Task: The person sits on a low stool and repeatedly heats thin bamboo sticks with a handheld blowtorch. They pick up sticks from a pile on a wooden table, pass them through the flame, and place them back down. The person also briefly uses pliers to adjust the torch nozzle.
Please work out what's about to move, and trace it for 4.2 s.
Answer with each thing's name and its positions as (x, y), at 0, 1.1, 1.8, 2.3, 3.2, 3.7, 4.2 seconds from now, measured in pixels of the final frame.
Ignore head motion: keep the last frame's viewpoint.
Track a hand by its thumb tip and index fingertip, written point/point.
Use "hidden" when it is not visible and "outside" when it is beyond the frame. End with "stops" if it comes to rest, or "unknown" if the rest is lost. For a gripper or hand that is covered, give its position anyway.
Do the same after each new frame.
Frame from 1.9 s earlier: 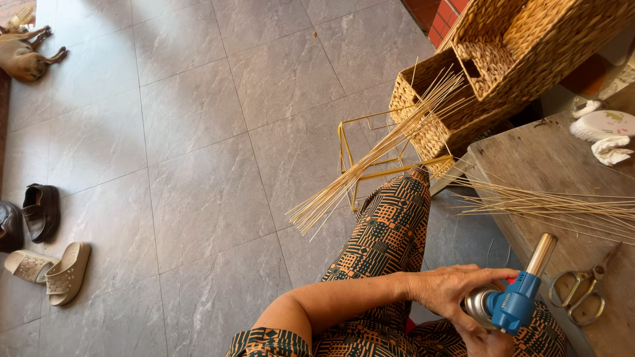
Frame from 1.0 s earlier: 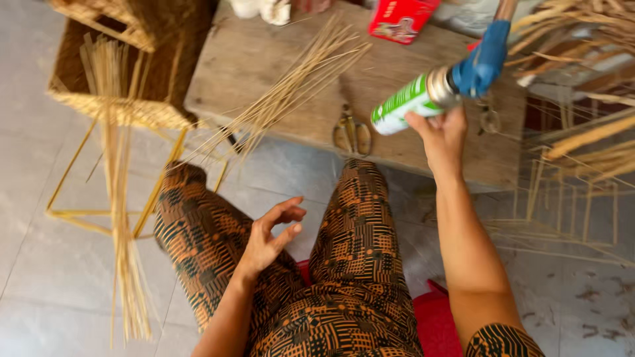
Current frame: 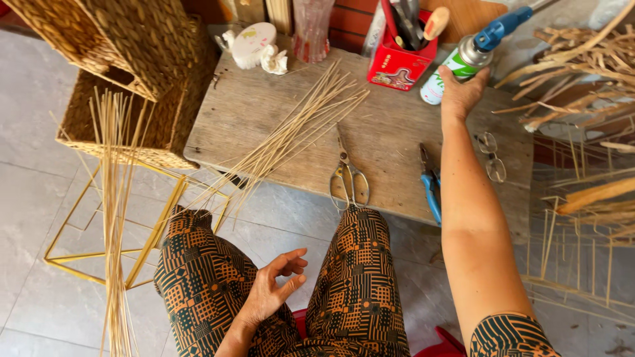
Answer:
smaller bundle of thin bamboo sticks: (286, 134) (286, 134) (286, 134) (286, 134) (295, 122) (298, 121) (294, 134)
left hand: (305, 278)/(302, 250) (340, 236)/(337, 213) (323, 209)/(321, 194) (295, 157)/(273, 130) (297, 119)/(293, 115) (305, 118)/(298, 113) (308, 130)/(293, 123)
right hand: (438, 56)/(484, 41) (392, 133)/(406, 117) (361, 156)/(367, 141) (355, 175)/(361, 158) (377, 169)/(381, 157) stops

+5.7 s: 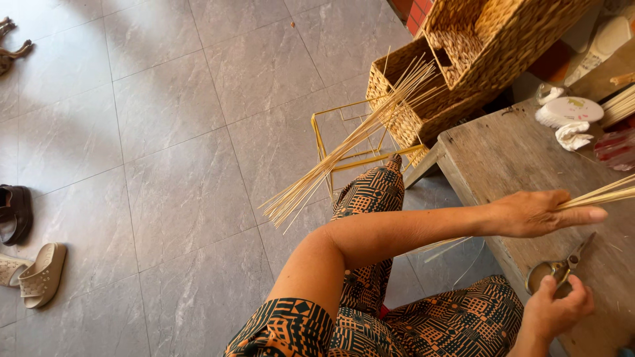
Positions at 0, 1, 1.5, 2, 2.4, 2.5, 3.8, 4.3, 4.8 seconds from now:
smaller bundle of thin bamboo sticks: (551, 209) (531, 200) (503, 198) (624, 200) (625, 231) (586, 240) (562, 283) (554, 246) (615, 224)
larger bundle of long bamboo sticks: (349, 145) (349, 145) (349, 145) (349, 145) (349, 145) (358, 130) (427, 126) (438, 124) (439, 81)
left hand: (594, 213)/(570, 221) (554, 197)/(555, 218) (499, 187)/(509, 221) (386, 103)/(391, 106) (382, 134)/(350, 101) (380, 143)/(353, 113) (376, 196)/(374, 201) (388, 198)/(386, 210) (423, 120)/(435, 139)
right hand: (550, 276)/(569, 276) (607, 243)/(614, 233) (539, 209)/(538, 210) (614, 193)/(600, 193) (625, 228)/(610, 225) (595, 239)/(579, 235) (561, 271)/(538, 271) (544, 248)/(521, 245) (626, 220)/(596, 220)

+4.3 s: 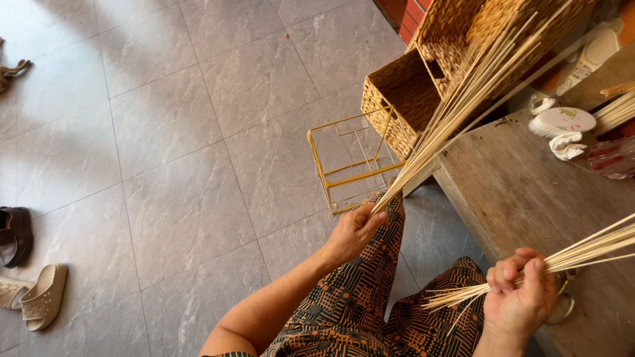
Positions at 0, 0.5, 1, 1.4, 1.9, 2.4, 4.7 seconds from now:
smaller bundle of thin bamboo sticks: (551, 265) (606, 241) (605, 227) (603, 245) (579, 169) (489, 106) hidden
larger bundle of long bamboo sticks: (432, 144) (421, 119) (403, 123) (364, 130) (387, 93) outside hidden
left hand: (386, 214)/(385, 224) (416, 142)/(429, 159) (401, 133)/(422, 151) (369, 140)/(395, 149) (388, 100)/(407, 109) (372, 30)/(392, 40) unknown
right hand: (542, 260)/(520, 257) (623, 231)/(593, 230) (600, 222)/(576, 221) (595, 234)/(569, 234) (546, 189)/(528, 193) (482, 152)/(468, 162) unknown

